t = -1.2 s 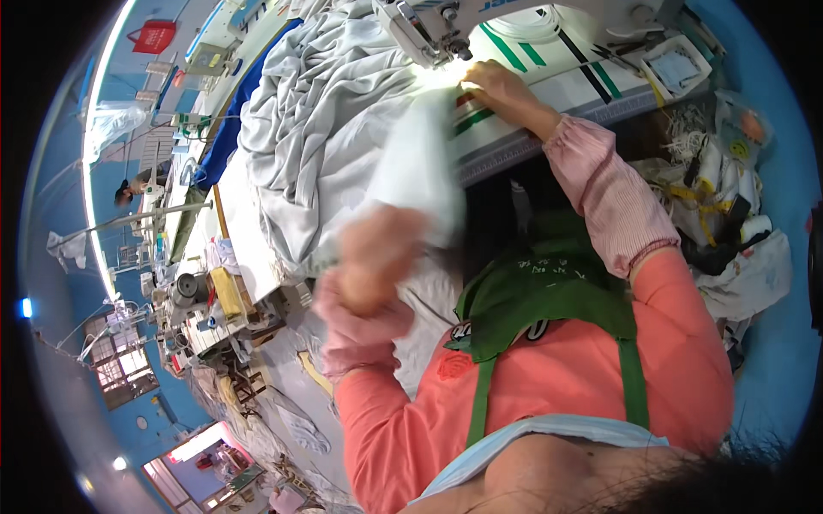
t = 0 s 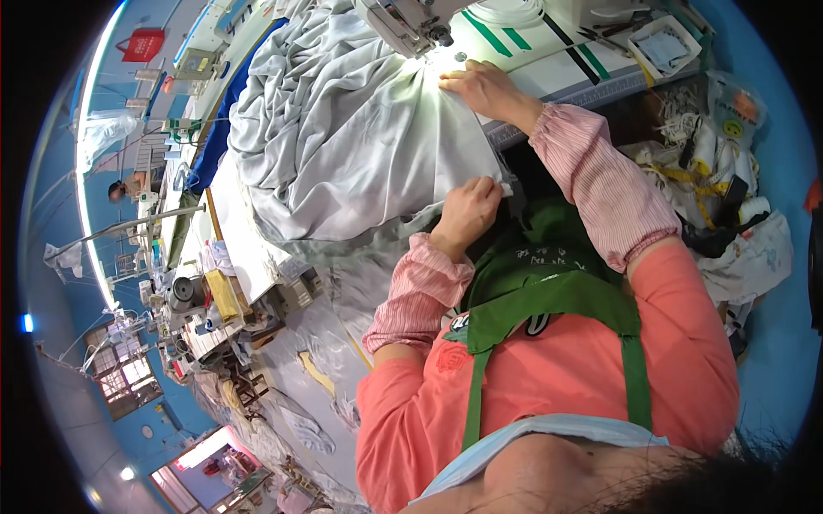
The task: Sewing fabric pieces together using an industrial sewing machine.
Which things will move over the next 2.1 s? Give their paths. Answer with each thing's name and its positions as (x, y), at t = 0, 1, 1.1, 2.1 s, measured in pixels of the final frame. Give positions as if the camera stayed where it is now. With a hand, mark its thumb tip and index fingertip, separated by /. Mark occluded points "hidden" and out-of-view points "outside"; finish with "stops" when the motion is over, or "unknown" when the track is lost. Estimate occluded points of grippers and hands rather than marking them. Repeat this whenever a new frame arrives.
light grey fabric: (363, 135) (361, 133) (362, 133) (365, 111)
left hand: (496, 197)/(496, 196) (487, 167)/(488, 163) (486, 166)/(489, 161) (340, 112)/(317, 105)
right hand: (460, 87)/(447, 82) (464, 96)/(453, 95) (464, 95)/(453, 94) (485, 139)/(474, 129)

